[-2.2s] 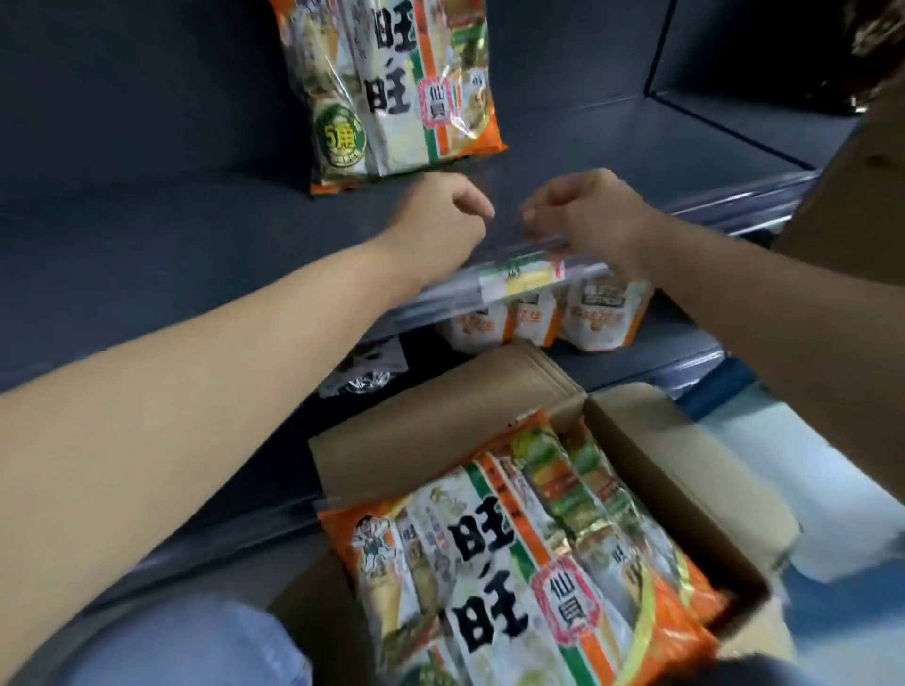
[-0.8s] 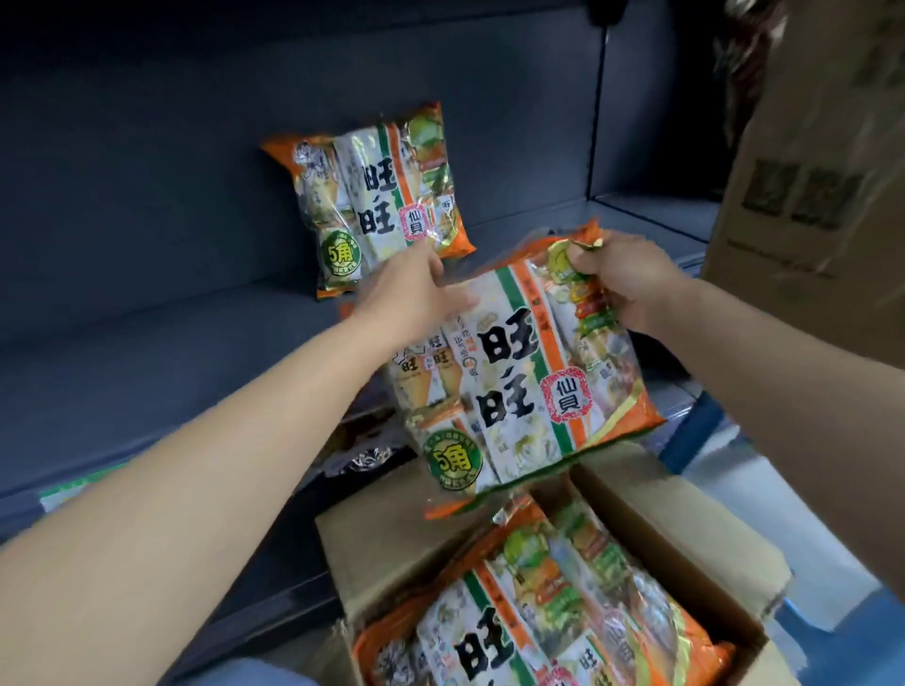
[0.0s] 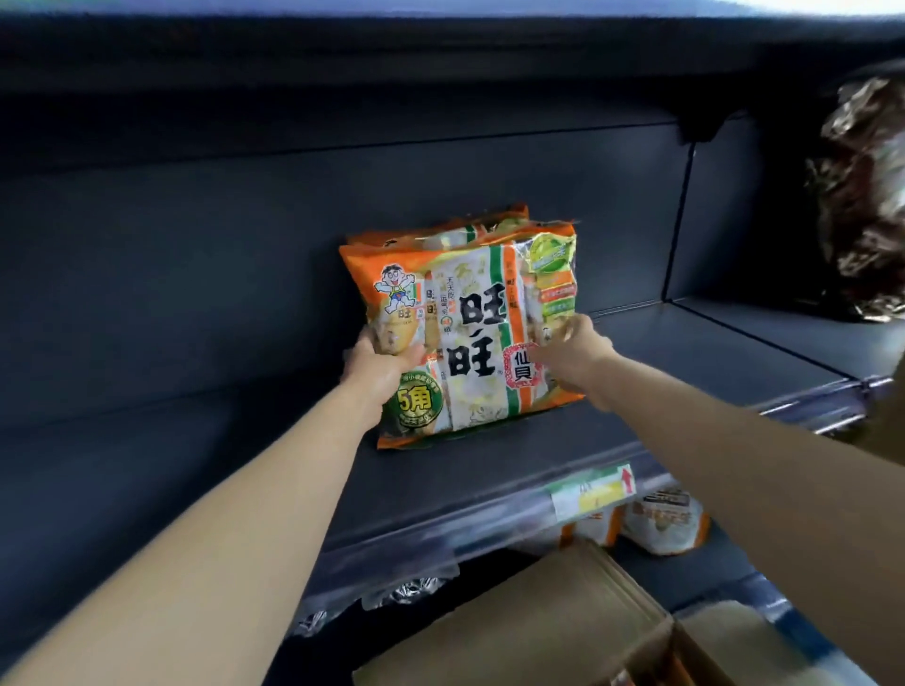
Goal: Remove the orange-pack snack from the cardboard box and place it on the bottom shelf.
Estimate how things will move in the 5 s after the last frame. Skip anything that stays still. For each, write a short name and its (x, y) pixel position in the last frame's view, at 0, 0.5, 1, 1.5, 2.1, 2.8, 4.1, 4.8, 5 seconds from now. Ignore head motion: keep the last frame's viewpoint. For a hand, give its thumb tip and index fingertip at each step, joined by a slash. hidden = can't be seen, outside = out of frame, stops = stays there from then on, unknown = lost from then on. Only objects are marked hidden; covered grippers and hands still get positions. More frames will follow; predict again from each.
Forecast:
orange rice cracker pack: (464, 337) (450, 321) (449, 323) (449, 323) (449, 323) hidden hidden hidden hidden
orange rice cracker pack: outside outside outside outside (765, 615) (503, 346) (581, 497) stops
left hand: (434, 343)/(397, 322) (401, 372)/(365, 343) outside outside (566, 471)/(472, 429) (458, 342)/(420, 311) outside outside outside
right hand: (529, 347)/(561, 324) (533, 381)/(546, 349) outside outside (689, 382)/(692, 393) (577, 256)/(590, 264) outside outside outside/(717, 660)

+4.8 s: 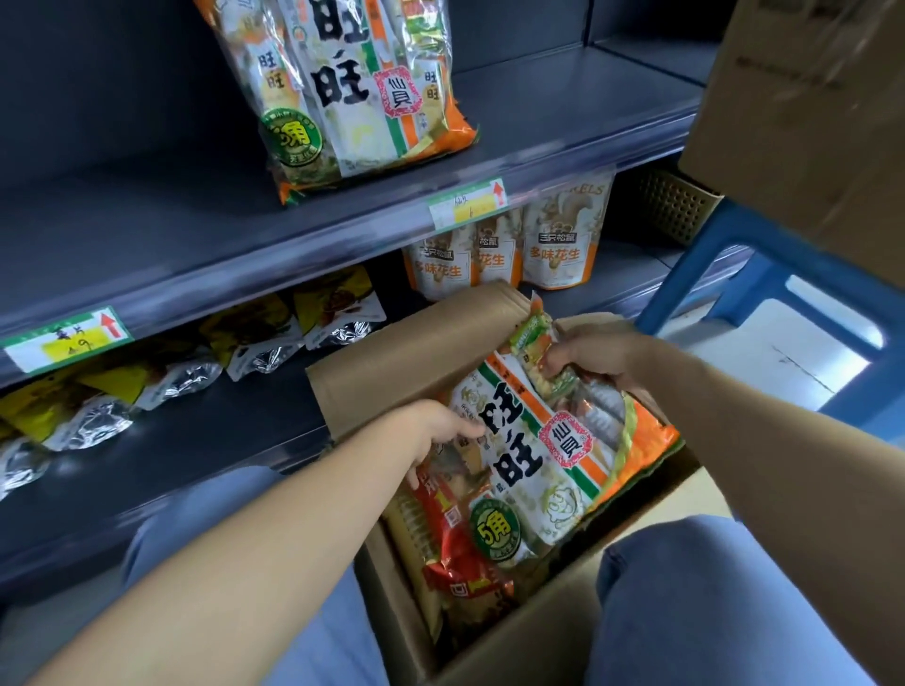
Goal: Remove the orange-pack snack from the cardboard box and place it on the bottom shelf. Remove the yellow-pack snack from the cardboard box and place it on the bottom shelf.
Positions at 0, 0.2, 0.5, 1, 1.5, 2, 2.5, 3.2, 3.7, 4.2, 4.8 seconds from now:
orange rice cracker pack: (534, 446) (535, 387) (514, 264) (352, 8) (354, 50) (361, 36) (390, 126) stops
yellow potato chip bag: (438, 509) (438, 509) (438, 509) (438, 509) (438, 509) (438, 509) (438, 509) (466, 469) (472, 466) (420, 411) outside
yellow potato chip bag: hidden hidden (554, 430) (554, 430) (554, 430) (554, 430) (554, 430) (560, 437) (554, 424) (528, 355) (318, 132)
left hand: (493, 431)/(443, 431) (502, 364)/(453, 371) (481, 235)/(409, 212) (312, 12)/outside (350, 145)/(270, 99) (360, 137)/(277, 102) (455, 416)/(427, 406) (467, 452)/(442, 460) (475, 453)/(457, 455) (438, 407)/(399, 373) (138, 200)/(6, 112)
right hand: (535, 380)/(536, 374) (562, 316)/(548, 307) (576, 187)/(559, 187) outside (424, 94)/(465, 63) (439, 107)/(452, 81) (506, 365)/(507, 373) (533, 434)/(551, 429) (535, 422)/(546, 404) (522, 349)/(522, 320) (297, 100)/(318, 66)

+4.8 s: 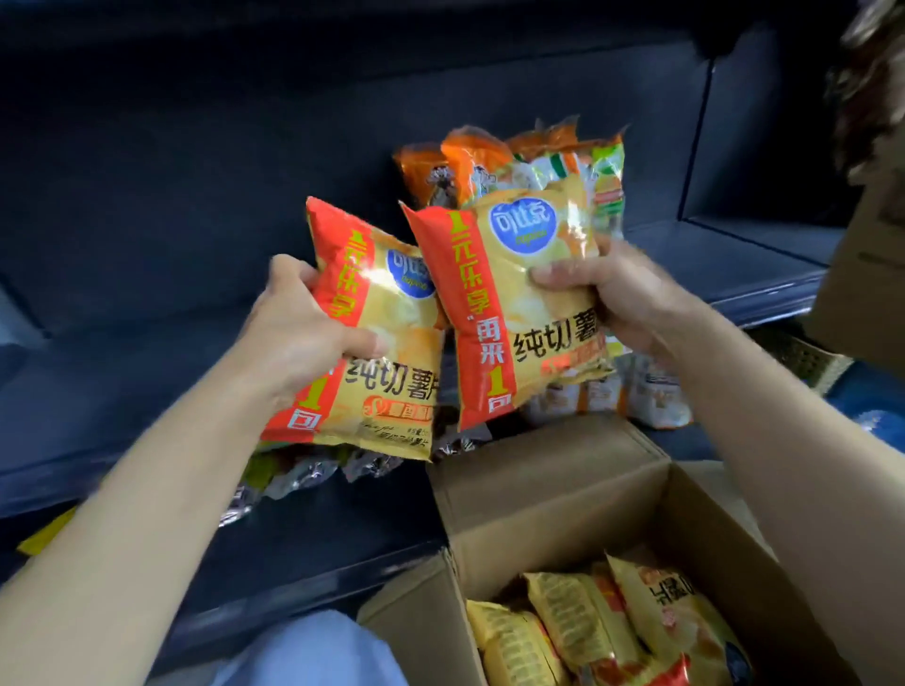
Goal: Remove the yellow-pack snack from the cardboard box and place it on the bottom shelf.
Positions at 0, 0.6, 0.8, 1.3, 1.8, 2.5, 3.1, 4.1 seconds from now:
yellow potato chip bag: (368, 339) (179, 271) (177, 282) (204, 282) (220, 278) (199, 303) (211, 265) (211, 265)
yellow potato chip bag: (516, 297) (290, 233) (278, 251) (294, 256) (300, 255) (308, 276) stops
yellow potato chip bag: (653, 673) (653, 673) (653, 673) (653, 673) (653, 673) (653, 673) (653, 673) (562, 624)
yellow potato chip bag: (679, 615) (679, 615) (679, 615) (679, 615) (679, 615) (679, 615) (679, 615) (671, 635)
left hand: (394, 339)/(328, 279) (150, 277)/(96, 247) (151, 281)/(100, 255) (170, 288)/(155, 265) (183, 285)/(167, 261) (222, 278)/(204, 250) (565, 570)/(550, 547) (526, 614)/(520, 580)
right hand: (530, 284)/(526, 255) (268, 217)/(315, 205) (255, 238)/(302, 224) (285, 253)/(309, 242) (305, 257)/(327, 225) (338, 301)/(339, 259) (607, 542)/(605, 539) (657, 587)/(613, 544)

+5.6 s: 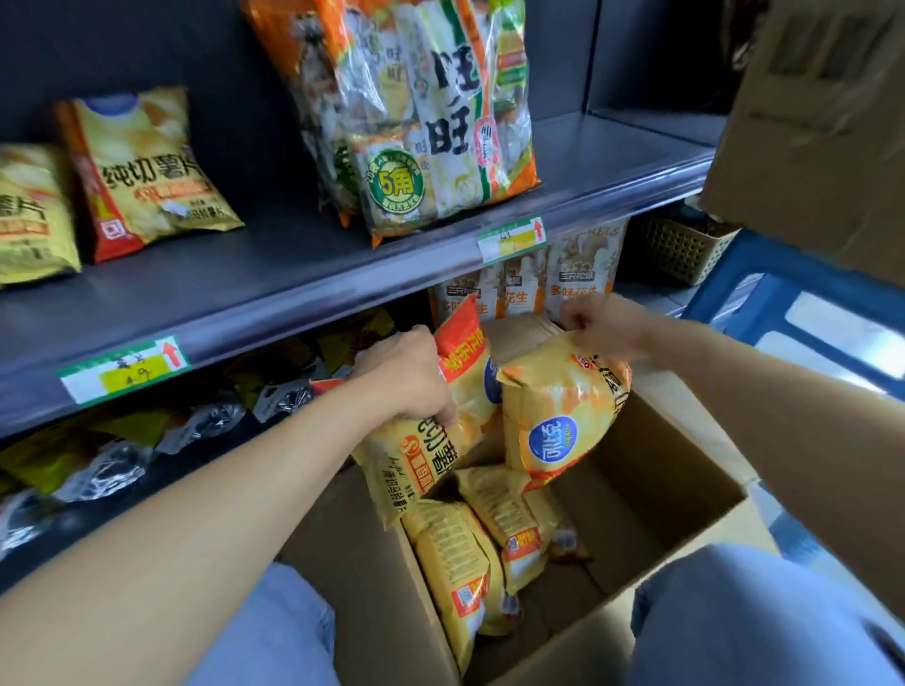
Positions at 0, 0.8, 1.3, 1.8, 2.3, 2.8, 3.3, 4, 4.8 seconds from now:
yellow potato chip bag: (424, 417) outside (28, 261) (27, 250) (52, 234) (70, 231) (67, 219) (81, 204) (79, 232)
yellow potato chip bag: (559, 403) (116, 122) (119, 163) (139, 169) (165, 159) (184, 158) (178, 160) (188, 153) (184, 197)
left hand: (458, 421)/(430, 363) outside outside outside outside outside/(8, 243) outside (31, 248)/outside (455, 458)/(451, 449)
right hand: (587, 334)/(580, 335) (231, 147)/(216, 145) (139, 182)/(215, 167) (123, 224)/(189, 158) (148, 226)/(197, 152) (164, 227)/(206, 158) (164, 227)/(212, 168) (163, 221)/(230, 157) (483, 421)/(488, 427)

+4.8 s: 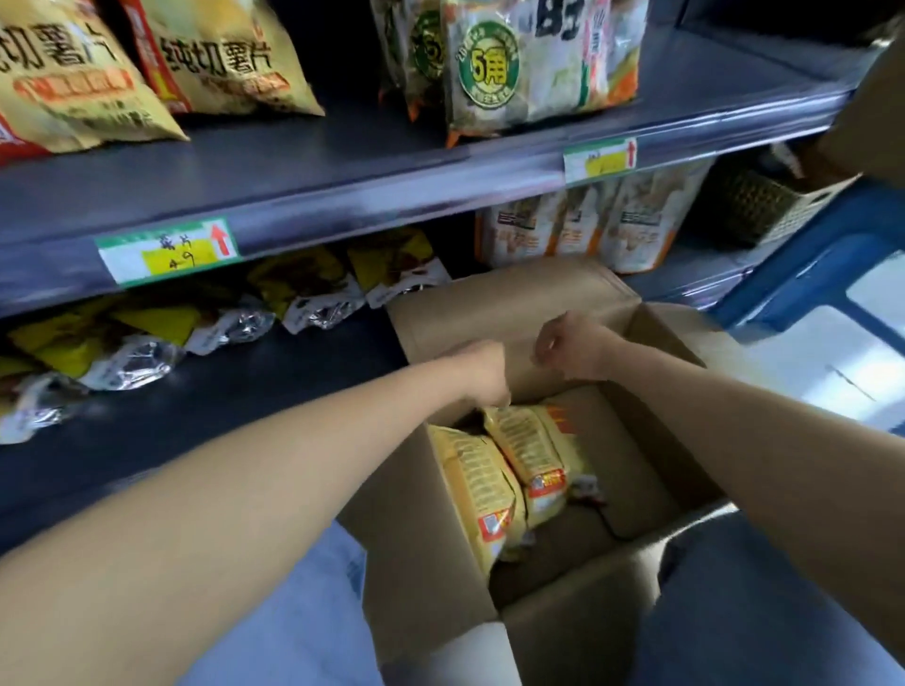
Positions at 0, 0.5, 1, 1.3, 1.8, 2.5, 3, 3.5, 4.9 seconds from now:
yellow potato chip bag: (478, 492) (486, 500) (497, 492) (510, 474) (516, 434) (493, 278) (64, 4) (59, 6) outside
yellow potato chip bag: (534, 455) (534, 454) (552, 455) (581, 439) (612, 416) (648, 186) outside outside outside
left hand: (506, 391)/(500, 382) (448, 472)/(466, 429) (479, 442)/(493, 436) (499, 416)/(511, 415) (491, 358)/(506, 368) (432, 128)/(455, 156) outside outside (82, 79)/outside
right hand: (534, 358)/(537, 364) (528, 442)/(554, 436) (524, 438)/(546, 419) (574, 422)/(578, 416) (604, 387)/(594, 376) (627, 155)/(603, 141) outside outside (210, 43)/outside

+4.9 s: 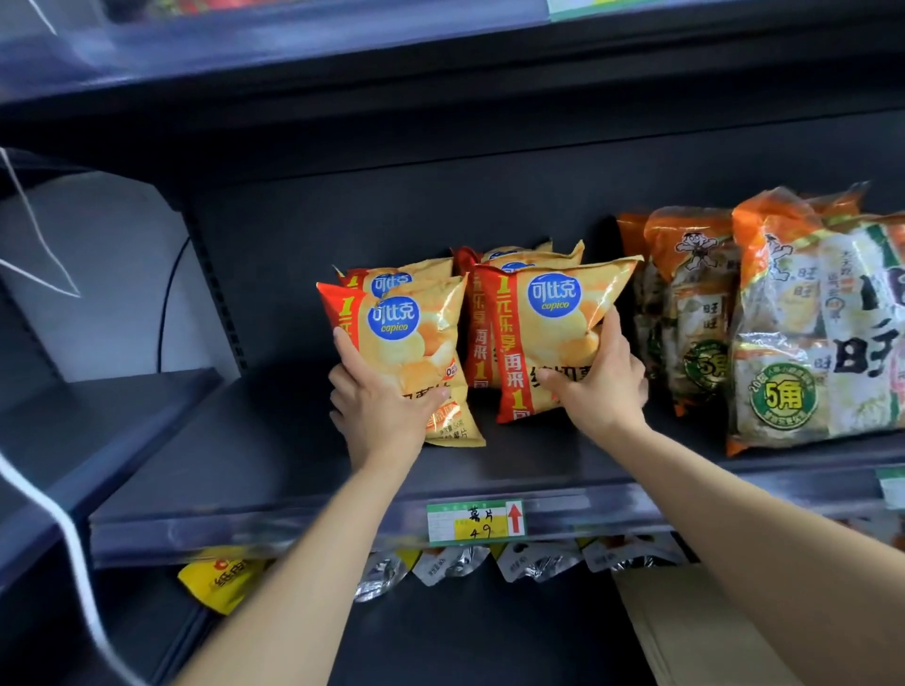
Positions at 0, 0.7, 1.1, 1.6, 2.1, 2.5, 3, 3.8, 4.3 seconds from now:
orange rice cracker pack: (820, 322) (820, 322) (820, 322) (820, 322) (820, 322) (820, 322) (820, 322) (774, 311) (791, 310)
yellow potato chip bag: (403, 361) (397, 358) (398, 353) (391, 351) (391, 353) (390, 354) (374, 358) stops
yellow potato chip bag: (552, 337) (530, 344) (534, 344) (537, 348) (527, 348) (524, 351) (533, 353) stops
left hand: (450, 388)/(339, 326) (431, 385)/(334, 330) (431, 387)/(339, 324) (420, 408)/(324, 337) (416, 411)/(339, 336) (416, 410)/(339, 332) (517, 353)/(462, 297) (720, 366)/(668, 292) (725, 376)/(661, 309)
right hand: (535, 368)/(600, 306) (506, 380)/(558, 324) (521, 381)/(571, 320) (530, 385)/(572, 337) (544, 352)/(589, 308) (513, 387)/(593, 314) (596, 357)/(640, 308) (754, 358)/(870, 295) (779, 367)/(879, 314)

